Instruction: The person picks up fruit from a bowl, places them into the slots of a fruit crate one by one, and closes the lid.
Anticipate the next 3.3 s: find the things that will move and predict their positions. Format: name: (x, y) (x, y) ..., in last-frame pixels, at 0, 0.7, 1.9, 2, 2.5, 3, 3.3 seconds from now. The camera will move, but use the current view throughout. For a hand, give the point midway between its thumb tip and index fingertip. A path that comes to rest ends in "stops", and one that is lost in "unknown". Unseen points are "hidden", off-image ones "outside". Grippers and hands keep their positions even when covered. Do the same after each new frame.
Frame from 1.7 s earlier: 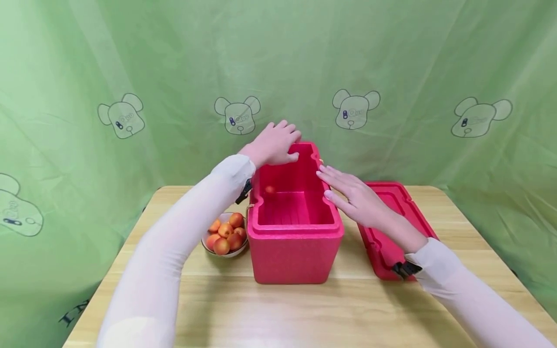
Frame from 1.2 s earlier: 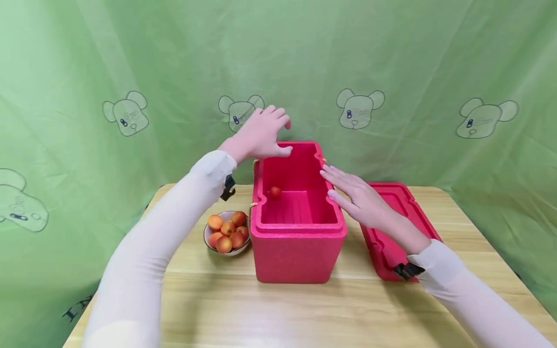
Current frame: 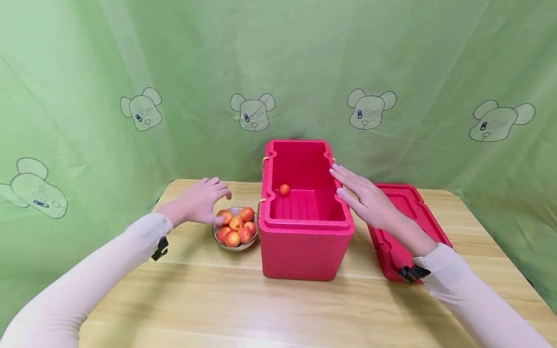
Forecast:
small red-orange fruit: (225, 217) (224, 217) (234, 179) (237, 173) (257, 144) (298, 128) (320, 129)
left hand: (242, 208) (240, 218) (249, 180) (251, 174) (269, 146) (309, 130) (329, 132)

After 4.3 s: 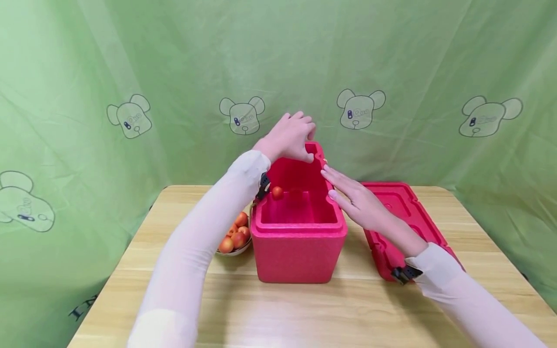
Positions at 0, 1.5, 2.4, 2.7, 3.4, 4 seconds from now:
small red-orange fruit: (241, 219) (241, 219) (240, 216) (240, 214) (237, 167) (281, 160)
left hand: (324, 149) (256, 176) (255, 215) (254, 213) (250, 170) (294, 159)

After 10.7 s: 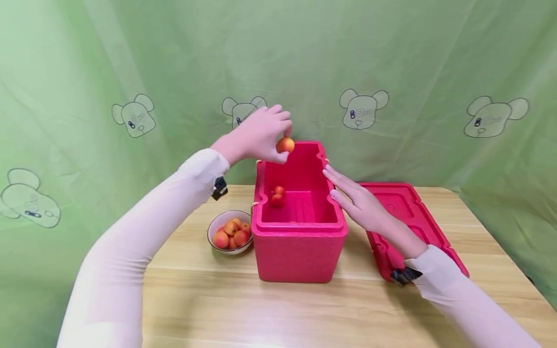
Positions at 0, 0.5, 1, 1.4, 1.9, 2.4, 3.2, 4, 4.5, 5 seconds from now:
small red-orange fruit: (285, 146) (303, 162) (302, 169) (305, 169) (304, 182) (278, 218) hidden hidden hidden hidden
left hand: (298, 146) (316, 161) (317, 167) (320, 168) (319, 173) (314, 168) (280, 153) (246, 198) (246, 221) (247, 224)

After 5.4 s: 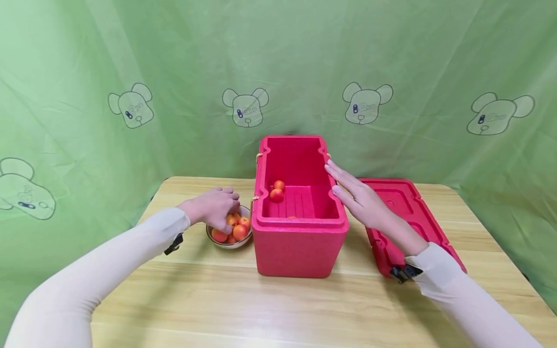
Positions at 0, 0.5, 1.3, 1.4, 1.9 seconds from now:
small red-orange fruit: (231, 219) (230, 210) (234, 177) (236, 171) (261, 156)
left hand: (248, 221) (244, 212) (248, 178) (251, 173) (275, 157)

